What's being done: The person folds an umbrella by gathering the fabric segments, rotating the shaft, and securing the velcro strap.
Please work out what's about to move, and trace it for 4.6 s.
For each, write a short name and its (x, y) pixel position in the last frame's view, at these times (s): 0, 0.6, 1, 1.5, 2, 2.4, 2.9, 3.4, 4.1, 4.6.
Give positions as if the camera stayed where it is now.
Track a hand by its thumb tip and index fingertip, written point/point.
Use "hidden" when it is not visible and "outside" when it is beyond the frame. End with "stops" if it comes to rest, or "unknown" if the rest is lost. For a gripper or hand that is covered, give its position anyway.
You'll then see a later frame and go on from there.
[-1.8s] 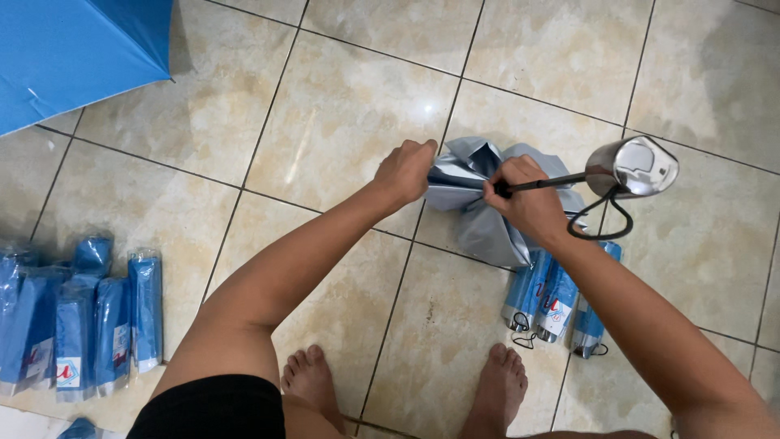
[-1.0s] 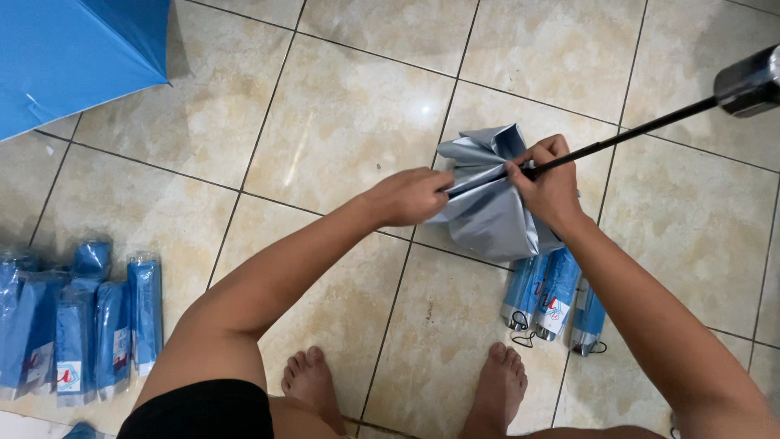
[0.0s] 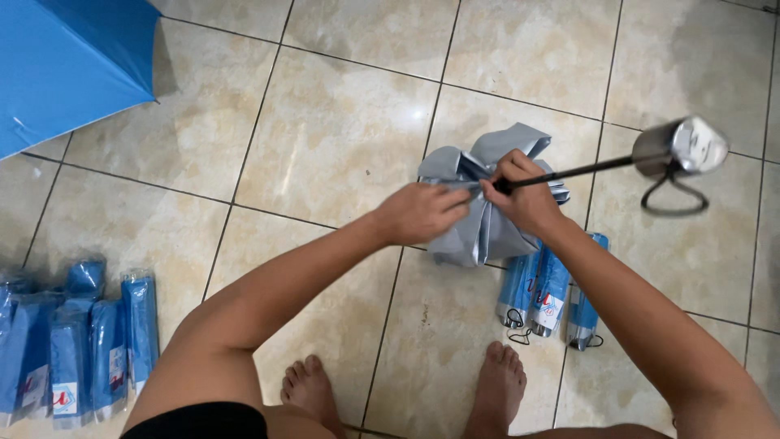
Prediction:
silver and blue folding umbrella: (487, 198) (485, 205) (481, 203) (488, 203) (488, 200) (475, 191) (484, 187) (496, 180) (502, 164) (502, 156)
left hand: (461, 223)/(472, 215) (421, 199)/(425, 192) (416, 186)/(421, 185) (441, 231)/(440, 226) (457, 247)/(451, 238) (453, 186)/(447, 182) (450, 228)/(449, 226) (440, 200)/(454, 184) (415, 174)/(412, 173) (440, 187)/(431, 146)
right hand: (480, 188)/(496, 189) (475, 201)/(486, 201) (479, 193)/(490, 191) (492, 180)/(505, 182) (491, 182)/(500, 184) (490, 174)/(502, 178) (501, 158)/(508, 159) (521, 153)/(529, 155) (557, 137)/(558, 139) (562, 132)/(564, 133)

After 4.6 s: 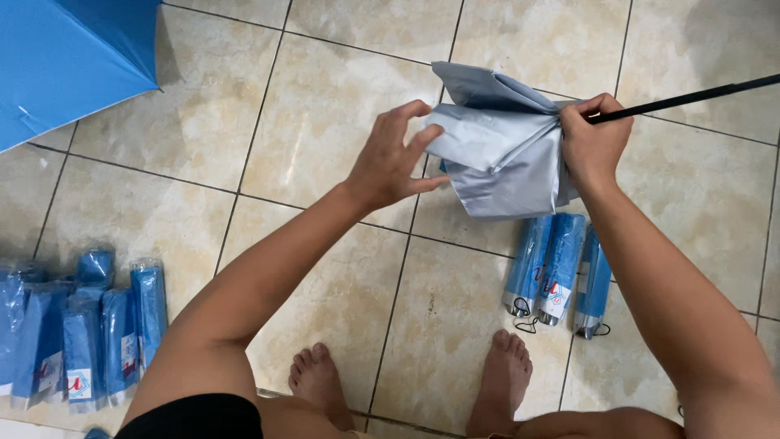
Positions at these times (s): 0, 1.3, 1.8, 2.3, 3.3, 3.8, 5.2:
silver and blue folding umbrella: (512, 144) (474, 170) (501, 169) (502, 65) (487, 81) (482, 131) (476, 204)
left hand: (448, 176)/(440, 134) (473, 179)/(481, 141) (482, 151)/(482, 119) (447, 57)/(450, 54) (393, 105)/(432, 74) (392, 125)/(441, 80) (427, 109)/(457, 87)
right hand: (573, 119)/(575, 120) (477, 154)/(493, 157) (440, 135)/(454, 128) (389, 233)/(381, 211) (480, 153)/(481, 116) (537, 129)/(523, 96) (515, 281)/(489, 274)

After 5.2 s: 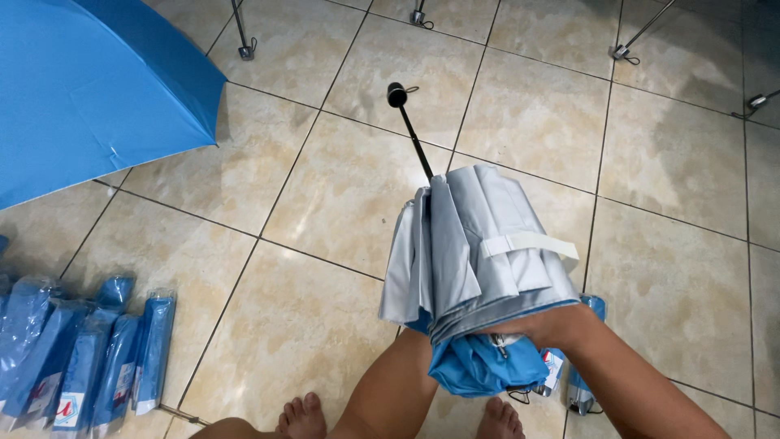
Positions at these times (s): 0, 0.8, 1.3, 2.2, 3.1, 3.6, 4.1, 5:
silver and blue folding umbrella: (469, 262) (496, 184) (496, 185) (460, 214) (462, 235) (458, 209) (462, 203) (426, 172)
left hand: (433, 182)/(458, 169) (444, 192)/(443, 190) (460, 191)/(438, 192) (472, 237)/(447, 208) (473, 270)/(471, 229) (469, 223)/(439, 204) (474, 225)/(444, 207) (376, 163)/(382, 178)
right hand: (502, 337)/(479, 327) (549, 193)/(540, 172) (550, 190)/(543, 173) (482, 237)/(483, 207) (491, 251)/(488, 253) (477, 263)/(489, 210) (478, 240)/(488, 233) (452, 268)/(455, 243)

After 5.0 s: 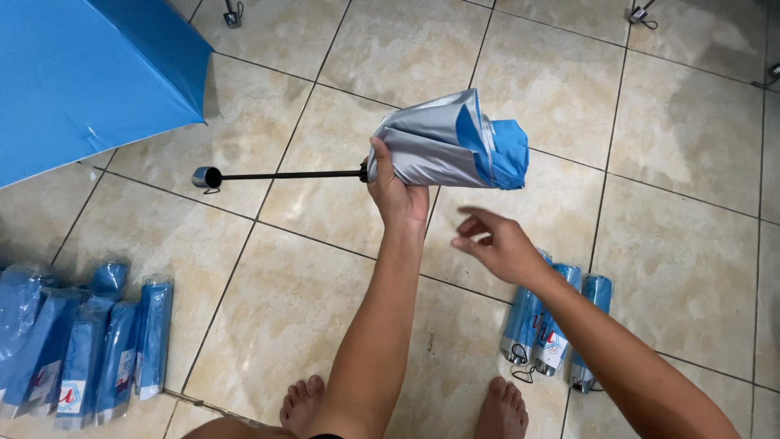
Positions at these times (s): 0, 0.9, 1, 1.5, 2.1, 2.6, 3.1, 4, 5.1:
silver and blue folding umbrella: (433, 149) (509, 146) (506, 155) (497, 155) (464, 154) (489, 191) (482, 188) (437, 174) (475, 176)
left hand: (378, 139)/(385, 156) (454, 187)/(459, 154) (478, 177)/(469, 157) (465, 163)/(458, 147) (439, 151)/(431, 135) (480, 180)/(472, 159) (468, 179)/(468, 167) (397, 162)/(406, 165) (423, 171)/(439, 164)
right hand: (459, 252)/(462, 224) (556, 157)/(556, 135) (551, 164)/(550, 143) (557, 170)/(550, 150) (592, 158)/(596, 153) (523, 167)/(520, 176) (489, 194)/(502, 193) (491, 221)/(497, 181) (517, 179)/(523, 170)

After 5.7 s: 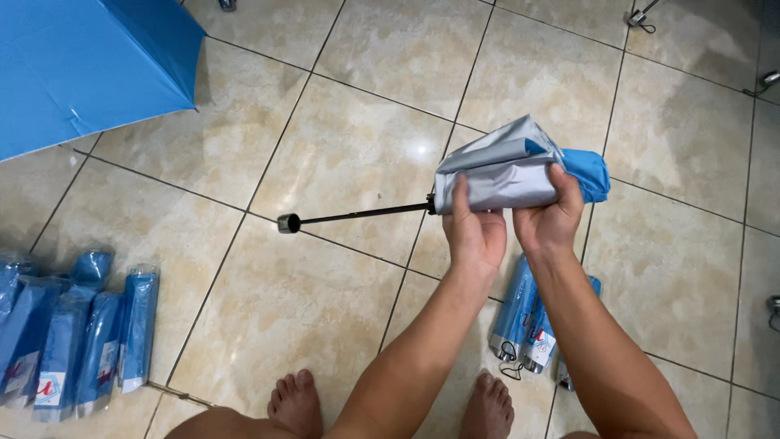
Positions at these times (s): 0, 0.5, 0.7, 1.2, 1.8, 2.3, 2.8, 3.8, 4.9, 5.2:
silver and blue folding umbrella: (502, 173) (513, 171) (537, 166) (538, 182) (538, 192) (526, 200) (506, 220) (435, 174) (417, 179) (423, 178)
left hand: (463, 173)/(461, 173) (468, 170)/(472, 171) (470, 213)/(485, 233) (537, 213)/(532, 182) (530, 218)/(526, 181) (521, 226)/(516, 196) (502, 234)/(506, 213) (420, 186)/(419, 161) (420, 197)/(416, 157) (416, 190)/(408, 186)
right hand: (556, 172)/(551, 163) (571, 170)/(568, 161) (591, 171)/(599, 164) (579, 171)/(584, 176) (576, 185)/(598, 166) (589, 168)/(587, 176) (520, 247)/(526, 217) (461, 197)/(464, 182) (454, 204)/(458, 194) (466, 205)/(472, 193)

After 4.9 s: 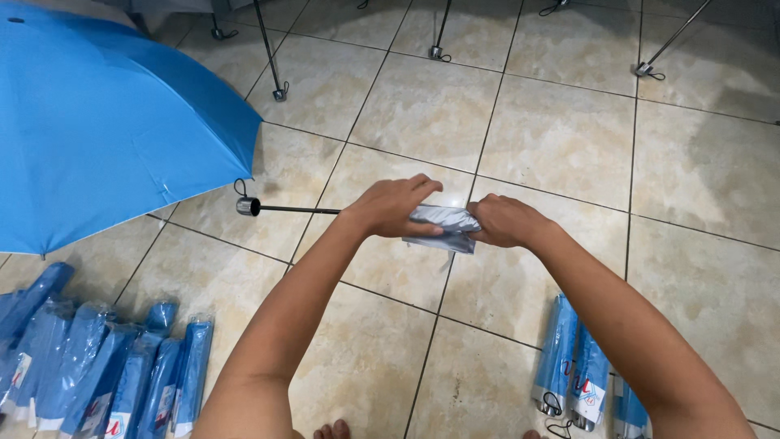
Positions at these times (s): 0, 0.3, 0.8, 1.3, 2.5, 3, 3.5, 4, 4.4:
silver and blue folding umbrella: (439, 223) (443, 221) (452, 177) (444, 156) (485, 226) (487, 209) (463, 172) (458, 180) (458, 194)
left hand: (442, 239)/(437, 204) (437, 232)/(431, 230) (434, 195)/(417, 201) (428, 177)/(415, 186) (464, 234)/(451, 239) (449, 213)/(444, 225) (430, 186)/(424, 202) (428, 192)/(423, 208) (442, 206)/(437, 214)
right hand: (475, 244)/(479, 235) (486, 243)/(491, 233) (569, 152)/(568, 143) (469, 245)/(479, 234) (515, 173)/(536, 147) (526, 226)/(509, 223) (490, 216)/(509, 205) (479, 215)/(472, 210) (485, 204)/(488, 205)

